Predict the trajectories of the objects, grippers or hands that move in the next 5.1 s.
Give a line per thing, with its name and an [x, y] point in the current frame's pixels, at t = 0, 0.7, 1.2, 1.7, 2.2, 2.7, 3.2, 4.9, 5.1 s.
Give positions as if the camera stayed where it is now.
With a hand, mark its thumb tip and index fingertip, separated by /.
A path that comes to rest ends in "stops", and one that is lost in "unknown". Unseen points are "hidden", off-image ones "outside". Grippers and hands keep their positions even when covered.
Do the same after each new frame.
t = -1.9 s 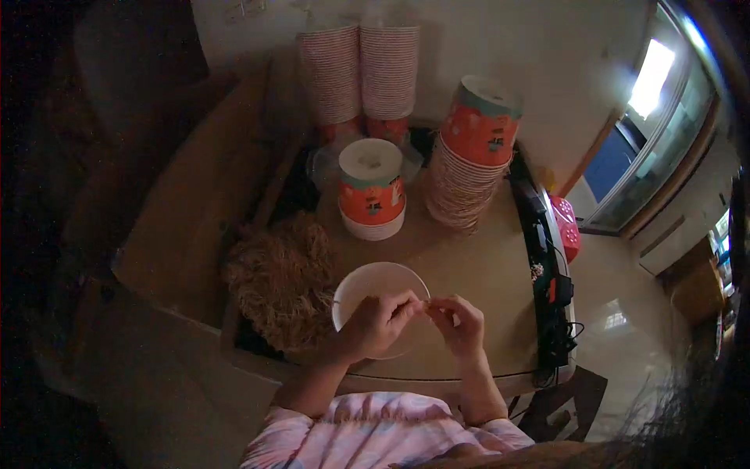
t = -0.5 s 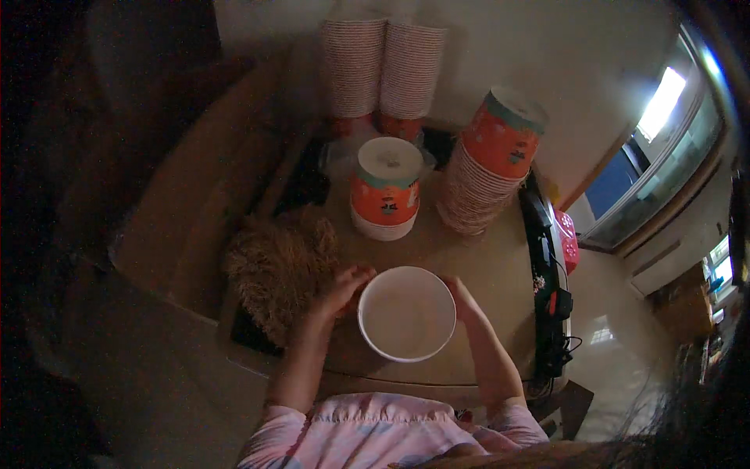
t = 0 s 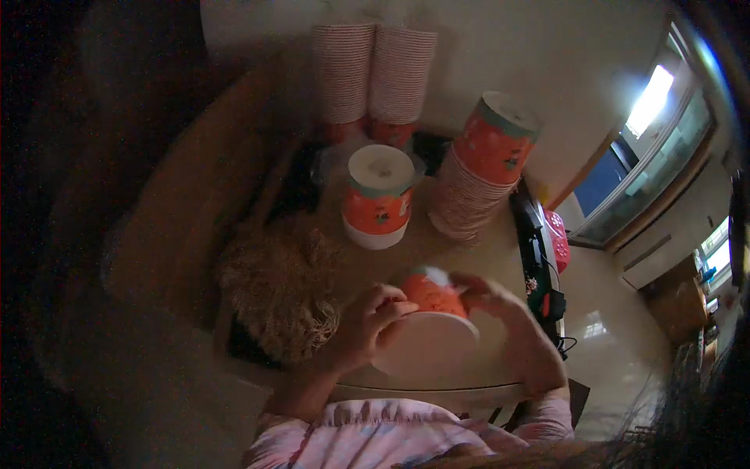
orange paper bucket: [427, 322] [498, 128] [492, 136] [500, 140] stops
orange paper bucket: [379, 189] [379, 189] [379, 189] [380, 196] [376, 196] [372, 191] [388, 161] [409, 293] [409, 293]
left hand: [403, 322]/[408, 308] [357, 298]/[359, 292] [348, 242]/[344, 234] [337, 218]/[336, 220] [335, 220]/[333, 222] [336, 220]/[328, 215] [350, 198]/[345, 196] [382, 372]/[380, 370] [384, 369]/[381, 367]
right hand: [465, 295]/[451, 280] [551, 155]/[548, 116] [516, 179]/[522, 149] [430, 221]/[414, 217] [416, 222]/[413, 226] [410, 222]/[407, 224] [427, 203]/[424, 204] [425, 348]/[418, 347] [446, 347]/[447, 339]

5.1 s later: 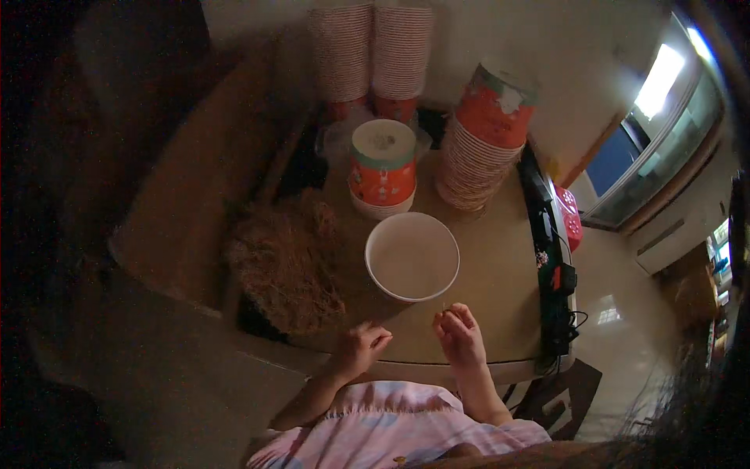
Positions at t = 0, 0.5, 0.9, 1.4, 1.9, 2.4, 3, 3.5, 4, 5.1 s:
orange paper bucket: [411, 258] [411, 258] [410, 256] [413, 268] [414, 273] [424, 269] [412, 267] [449, 236] [467, 237] [424, 233]
piece of twine: hidden hidden [463, 337] [447, 328] [443, 329] [444, 329] [447, 333] [459, 325] [453, 334] [470, 328]
left hand: [388, 340]/[385, 337] [343, 303]/[344, 299] [400, 271]/[404, 264] [393, 252]/[392, 246] [391, 266]/[390, 257] [392, 268]/[391, 258] [407, 268]/[408, 265] [464, 264]/[466, 257] [475, 276]/[477, 269] [441, 273]/[445, 265]
right hand: [451, 315]/[453, 308] [570, 334]/[569, 335] [502, 320]/[503, 317] [449, 306]/[449, 304] [454, 293]/[453, 291] [472, 285]/[467, 281] [451, 277]/[443, 276] [451, 291]/[458, 288] [478, 295]/[475, 290] [446, 272]/[449, 270]

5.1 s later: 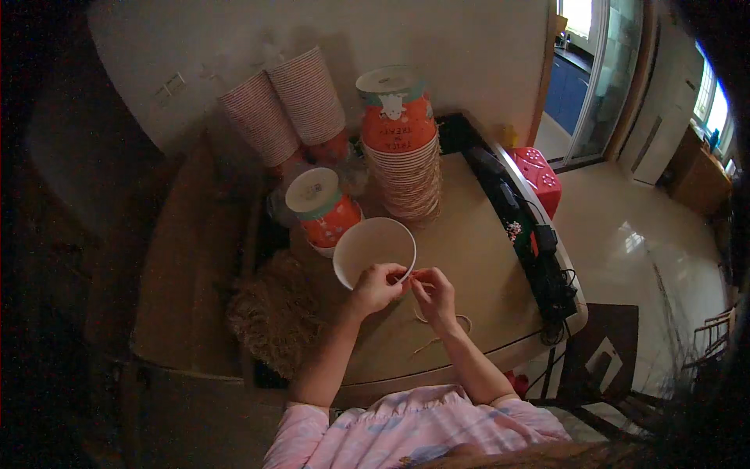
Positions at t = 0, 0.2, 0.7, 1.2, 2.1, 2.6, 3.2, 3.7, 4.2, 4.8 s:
orange paper bucket: [375, 254] [373, 257] [375, 260] [375, 260] [375, 258] [376, 260] [367, 268] [374, 270] [373, 273] [372, 281]
piece of twine: [457, 321] [450, 331] [458, 322] [459, 322] [463, 323] [464, 321] [422, 326] [421, 319] [408, 330] [406, 336]
left hand: [407, 282]/[409, 274] [405, 283]/[405, 269] [410, 333]/[407, 328] [402, 322]/[397, 324] [404, 277]/[407, 274] [406, 276]/[408, 274] [395, 280]/[393, 276] [404, 265]/[402, 256] [416, 265]/[416, 280] [424, 282]/[416, 290]
right hand: [413, 279]/[416, 276] [420, 281]/[420, 281] [414, 329]/[413, 331] [408, 326]/[408, 325] [412, 282]/[415, 280] [414, 280]/[416, 278] [407, 279]/[403, 259] [411, 274]/[404, 262] [418, 274]/[414, 271] [414, 297]/[408, 290]

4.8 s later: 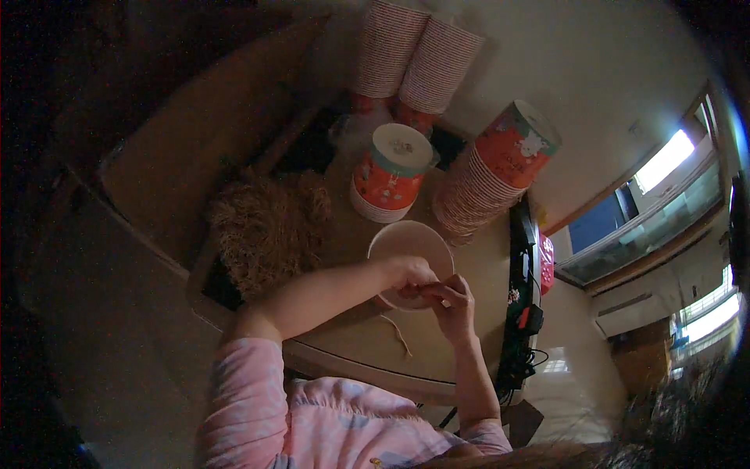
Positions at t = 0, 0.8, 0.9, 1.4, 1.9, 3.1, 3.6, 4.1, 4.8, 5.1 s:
piece of twine: [396, 328] [397, 338] [397, 337] [397, 339] [393, 342] stops
left hand: [438, 292]/[430, 294] [425, 305]/[423, 301] [424, 304]/[423, 301] [418, 311]/[421, 308] [421, 305]/[422, 301] [422, 304]/[417, 300] [417, 303]/[413, 298] [410, 306]/[405, 303] [423, 316]/[419, 310] [419, 308]/[408, 317]
right hand: [427, 299]/[428, 291] [439, 301]/[445, 296] [438, 301]/[447, 296] [435, 305]/[447, 295] [429, 308]/[444, 297] [433, 308]/[449, 294] [437, 314]/[439, 311] [418, 320]/[422, 315] [434, 314]/[434, 316] [427, 323]/[431, 323]

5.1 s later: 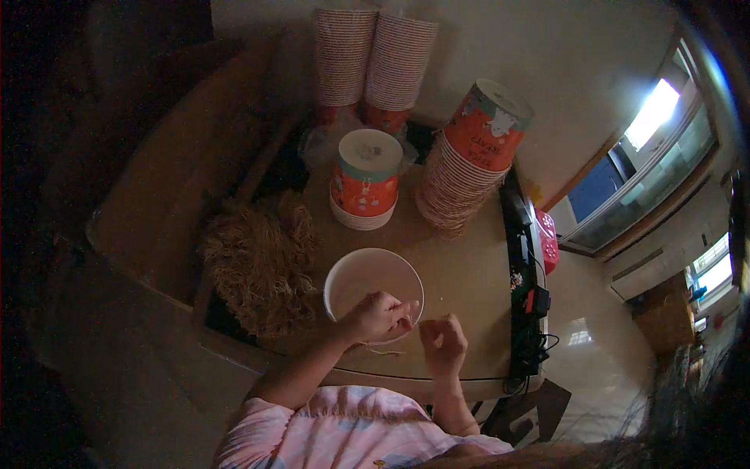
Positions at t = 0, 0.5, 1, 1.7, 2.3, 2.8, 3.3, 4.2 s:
piece of twine: [390, 351] [389, 350] [391, 352] [390, 351] [385, 350] [372, 350] [380, 350] [370, 352]
left hand: [412, 312]/[404, 322] [415, 323]/[414, 323] [415, 323]/[411, 318] [413, 315]/[409, 311] [401, 310]/[398, 307] [398, 307]/[397, 303] [410, 321]/[406, 308] [397, 313]/[399, 305]
right hand: [423, 326]/[427, 326] [418, 331]/[421, 332] [423, 318]/[420, 315] [424, 317]/[421, 316] [414, 318]/[417, 306] [409, 314]/[410, 306] [416, 312]/[423, 296] [408, 312]/[409, 308]

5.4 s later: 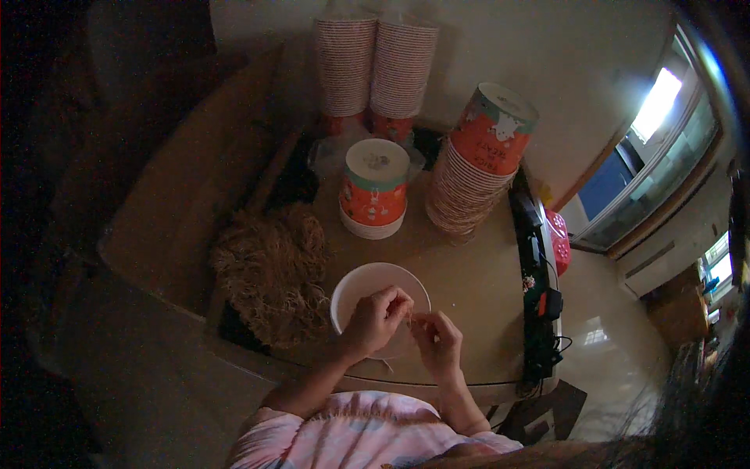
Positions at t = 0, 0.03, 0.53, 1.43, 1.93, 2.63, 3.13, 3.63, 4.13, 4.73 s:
orange paper bucket: [380, 308] [380, 308] [380, 308] [380, 308] [386, 298] [417, 270] [393, 277] [415, 283] [456, 279] [472, 279]
piece of twine: [387, 361] [386, 361] [384, 361] [416, 311] [401, 299] [424, 268] [422, 320] [358, 367] [421, 310] [432, 310]
left hand: [405, 304]/[403, 303] [406, 304]/[404, 304] [405, 305]/[405, 303] [406, 313]/[407, 315] [365, 304]/[364, 301] [388, 312]/[407, 294] [385, 317]/[388, 316] [413, 297]/[406, 294] [426, 307]/[423, 301] [433, 312]/[437, 300]
right hand: [419, 322]/[420, 323] [418, 323]/[419, 323] [419, 318]/[421, 319] [425, 313]/[428, 312] [445, 293]/[444, 293] [415, 332]/[405, 323] [428, 372]/[430, 361] [385, 424]/[375, 413] [423, 322]/[424, 318] [432, 316]/[437, 313]

